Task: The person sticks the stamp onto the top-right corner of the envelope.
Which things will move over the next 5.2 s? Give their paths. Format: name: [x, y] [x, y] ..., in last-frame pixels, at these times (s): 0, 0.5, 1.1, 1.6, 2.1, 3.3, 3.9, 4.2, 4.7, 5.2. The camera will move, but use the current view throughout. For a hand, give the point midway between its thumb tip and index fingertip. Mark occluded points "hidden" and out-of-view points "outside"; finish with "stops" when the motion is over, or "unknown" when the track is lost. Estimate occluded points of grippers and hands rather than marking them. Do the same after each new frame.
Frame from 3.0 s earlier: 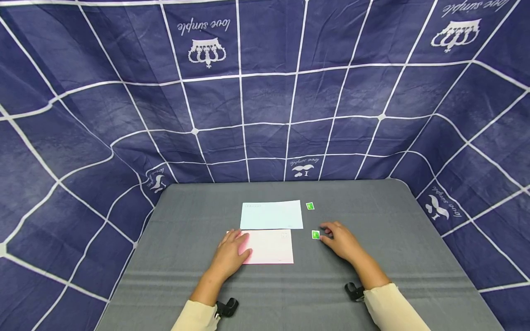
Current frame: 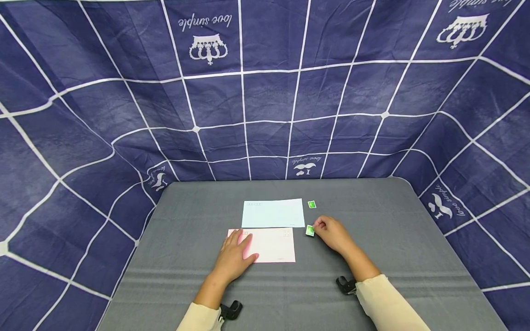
green postage stamp: [311, 231] [304, 231] [297, 232] [289, 233] [286, 233] [281, 232] stops
right hand: [314, 230] [307, 230] [298, 231] [292, 232] [287, 232] [282, 232] [282, 232] [281, 233] [279, 239] [279, 238]

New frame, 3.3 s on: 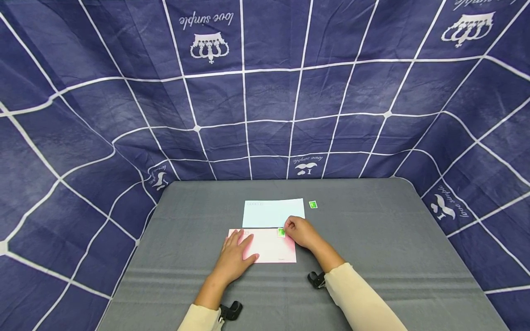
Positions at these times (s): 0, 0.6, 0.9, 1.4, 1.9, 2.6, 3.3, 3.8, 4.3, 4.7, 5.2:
right hand: [283, 232] [283, 232] [282, 233] [280, 239] [280, 238] [281, 238] [286, 232] [292, 226] [302, 220] [311, 215] [316, 212]

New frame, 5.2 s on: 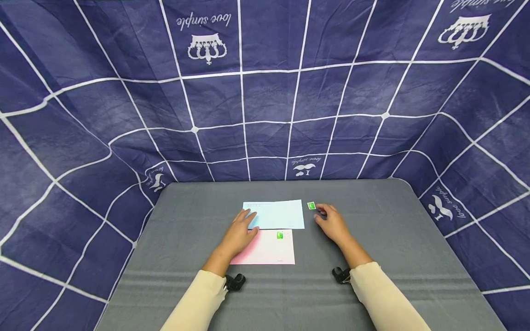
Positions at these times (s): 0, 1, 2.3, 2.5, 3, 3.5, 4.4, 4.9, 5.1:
green postage stamp: [311, 206] [311, 205] [313, 205] [313, 205] [315, 203] [305, 202] [294, 201] stops
right hand: [315, 213] [314, 208] [317, 207] [316, 207] [317, 205] [308, 204] [296, 204] stops

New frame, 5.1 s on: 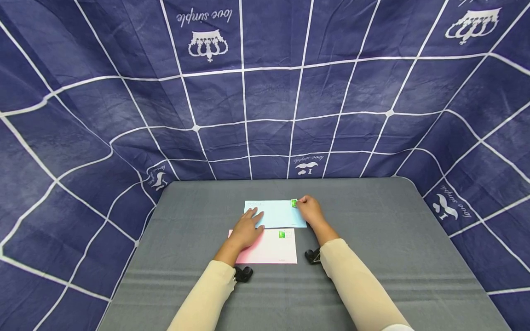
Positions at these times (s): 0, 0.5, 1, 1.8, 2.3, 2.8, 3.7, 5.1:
right hand: [297, 205] [296, 205] [297, 207] [293, 206] [293, 207] [293, 206] [293, 206] [307, 198]

